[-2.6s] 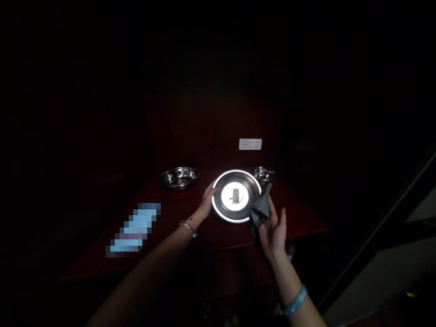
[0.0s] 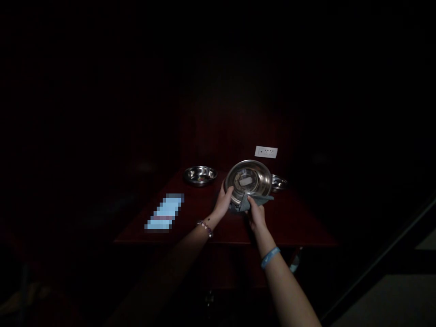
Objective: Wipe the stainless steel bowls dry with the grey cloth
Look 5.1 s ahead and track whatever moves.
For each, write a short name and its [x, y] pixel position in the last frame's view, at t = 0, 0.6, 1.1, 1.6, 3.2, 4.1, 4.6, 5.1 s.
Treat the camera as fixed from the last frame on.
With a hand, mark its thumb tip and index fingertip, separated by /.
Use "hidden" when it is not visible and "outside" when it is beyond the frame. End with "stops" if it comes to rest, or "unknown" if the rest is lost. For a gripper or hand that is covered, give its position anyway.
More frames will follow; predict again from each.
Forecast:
left hand: [235, 189]/[232, 183] [238, 200]/[240, 197] [236, 198]/[234, 199] [238, 199]/[239, 194] unknown

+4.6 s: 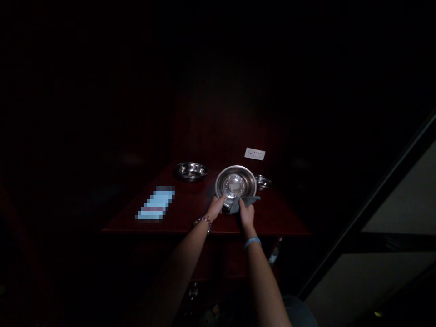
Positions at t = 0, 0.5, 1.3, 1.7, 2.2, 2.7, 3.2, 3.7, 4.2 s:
left hand: [228, 194]/[229, 192] [228, 195]/[229, 193] [226, 197]/[228, 197] [228, 192]/[231, 192] [237, 203]/[235, 199] [234, 201]/[232, 200] [224, 194]/[223, 192] [232, 195]/[232, 192] [225, 194]/[226, 192]

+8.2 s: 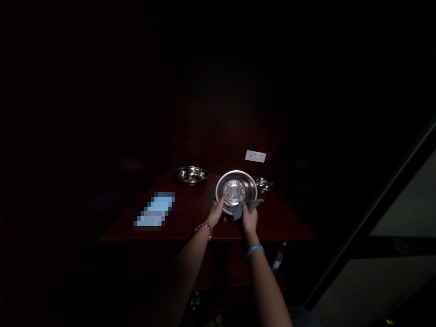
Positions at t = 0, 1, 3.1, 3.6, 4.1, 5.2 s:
deep stainless steel bowl: [236, 192] [238, 191] [231, 194] [235, 199] [237, 200] [240, 203]
grey cloth: [247, 207] [247, 206] [258, 205] [261, 206] [268, 198] [249, 199]
left hand: [226, 194]/[228, 193] [226, 195]/[229, 199] [218, 194]/[219, 190] [222, 193]/[223, 193] [223, 193]/[226, 193] [229, 192]/[232, 197]
right hand: [244, 202]/[244, 201] [244, 203]/[247, 201] [258, 202]/[255, 200] [264, 207]/[266, 204] [265, 201]/[264, 197] [246, 211]/[245, 200]

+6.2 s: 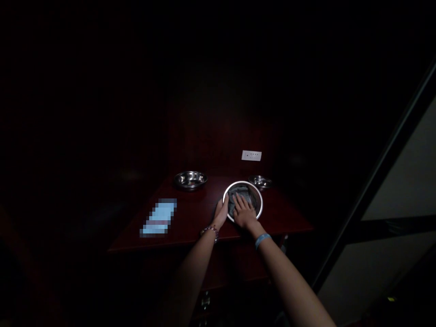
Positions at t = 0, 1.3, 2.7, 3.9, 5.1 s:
grey cloth: [240, 199] [242, 212] [258, 204] [249, 205] hidden
right hand: [234, 211]/[234, 198] [234, 223]/[232, 216] [250, 219]/[249, 210] [246, 220]/[244, 220] [255, 203]/[248, 200]

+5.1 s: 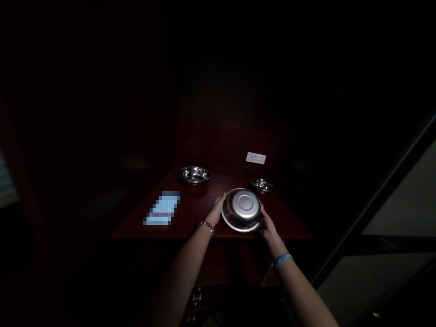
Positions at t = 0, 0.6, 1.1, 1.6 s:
grey cloth: hidden [264, 199] [235, 199] [236, 193]
right hand: [257, 206]/[249, 202] [262, 204]/[260, 197] [223, 217]/[218, 205] [224, 201]/[223, 193]

